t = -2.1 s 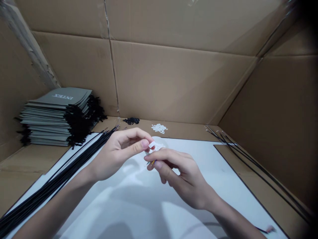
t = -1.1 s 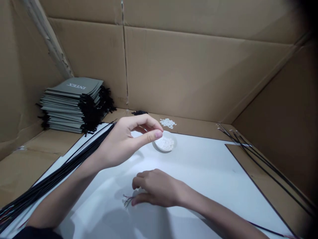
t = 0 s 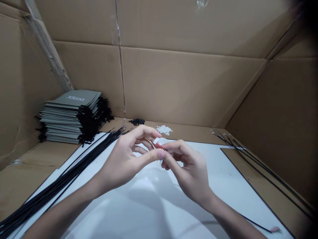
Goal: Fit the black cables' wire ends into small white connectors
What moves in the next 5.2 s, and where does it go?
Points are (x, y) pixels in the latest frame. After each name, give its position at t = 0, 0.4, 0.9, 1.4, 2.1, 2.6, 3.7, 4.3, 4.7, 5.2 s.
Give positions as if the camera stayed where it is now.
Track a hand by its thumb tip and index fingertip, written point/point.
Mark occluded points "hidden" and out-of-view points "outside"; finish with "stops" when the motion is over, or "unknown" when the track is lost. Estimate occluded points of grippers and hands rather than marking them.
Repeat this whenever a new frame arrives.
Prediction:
black cable with coloured wire ends: (209, 198) (207, 198) (212, 194) (211, 195) (207, 195) (210, 196) (212, 197) (212, 199) (212, 202) (213, 203)
small white connector: (156, 141) (160, 149) (170, 153) (173, 159) (167, 151) (168, 152) (169, 152) (170, 151) (170, 154) (169, 157)
left hand: (166, 152)/(161, 140) (168, 151)/(164, 146) (174, 157)/(171, 144) (176, 163)/(175, 148) (169, 153)/(161, 140) (170, 155)/(164, 141) (170, 149)/(147, 146) (168, 151)/(173, 152) (166, 153)/(172, 156) (166, 155)/(167, 164)
right hand: (161, 153)/(160, 152) (165, 150)/(165, 150) (174, 148)/(173, 151) (177, 151)/(179, 158) (173, 152)/(177, 162) (175, 152)/(175, 159) (174, 152)/(176, 163) (173, 156)/(178, 163) (171, 156)/(176, 164) (173, 158)/(175, 169)

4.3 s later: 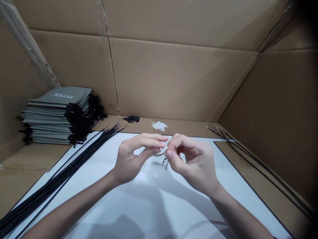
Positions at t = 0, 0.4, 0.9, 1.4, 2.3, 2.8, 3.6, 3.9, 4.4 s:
small white connector: (163, 149) (163, 152) (162, 154) (162, 157) (161, 151) (161, 149) (162, 151) stops
left hand: (161, 148)/(166, 150) (159, 151)/(165, 154) (159, 152)/(160, 162) (161, 154)/(159, 164) (162, 150)/(159, 157) (162, 147)/(162, 153) (162, 152)/(152, 133) (161, 151)/(152, 136) (160, 152)/(167, 154)
right hand: (166, 154)/(171, 160) (164, 154)/(169, 161) (166, 155)/(168, 167) (166, 158)/(167, 167) (166, 152)/(170, 162) (165, 153)/(169, 163) (168, 152)/(168, 162) (165, 156)/(170, 164) (161, 153)/(164, 162)

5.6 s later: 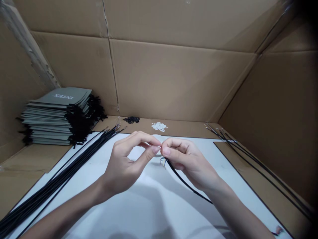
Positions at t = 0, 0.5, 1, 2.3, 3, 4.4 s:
left hand: (157, 148)/(161, 148) (155, 144)/(158, 147) (157, 147)/(158, 150) (162, 149)/(163, 153) (160, 151)/(158, 156) (161, 148)/(147, 140)
right hand: (161, 149)/(165, 160) (163, 148)/(160, 153) (165, 150)/(161, 155) (169, 153)/(162, 155) (165, 155)/(162, 166) (165, 152)/(163, 160)

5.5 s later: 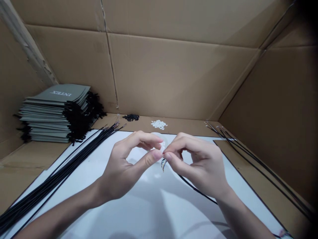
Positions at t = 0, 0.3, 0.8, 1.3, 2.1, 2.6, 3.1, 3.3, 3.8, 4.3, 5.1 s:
black cable with coloured wire ends: (203, 195) (204, 192) (207, 191) (211, 193) (198, 206) (205, 193) (187, 171) (184, 177) (184, 179) (184, 177) (181, 178)
small white connector: (162, 151) (161, 152) (153, 143) (155, 148) (150, 164) (177, 112) (176, 111) stops
left hand: (160, 150)/(162, 144) (163, 155)/(166, 150) (154, 145)/(159, 143) (157, 148)/(164, 148) (177, 210)/(171, 139) (231, 131)/(207, 103) (198, 127)/(177, 93) (196, 124)/(185, 95) (199, 123)/(194, 101) (195, 124)/(186, 98) (194, 129)/(186, 95)
right hand: (166, 153)/(168, 162) (164, 152)/(167, 162) (156, 157)/(157, 147) (166, 150)/(162, 153) (160, 160)/(159, 171) (192, 104)/(180, 141) (183, 110)/(174, 125) (183, 110)/(174, 124) (181, 112)/(173, 122) (179, 112)/(175, 127) (183, 114)/(176, 116)

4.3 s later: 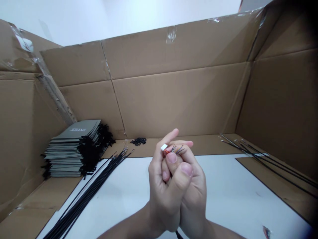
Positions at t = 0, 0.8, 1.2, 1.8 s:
right hand: (169, 150)/(167, 165) (173, 150)/(167, 154) (174, 151)/(167, 156) (174, 153)/(168, 143)

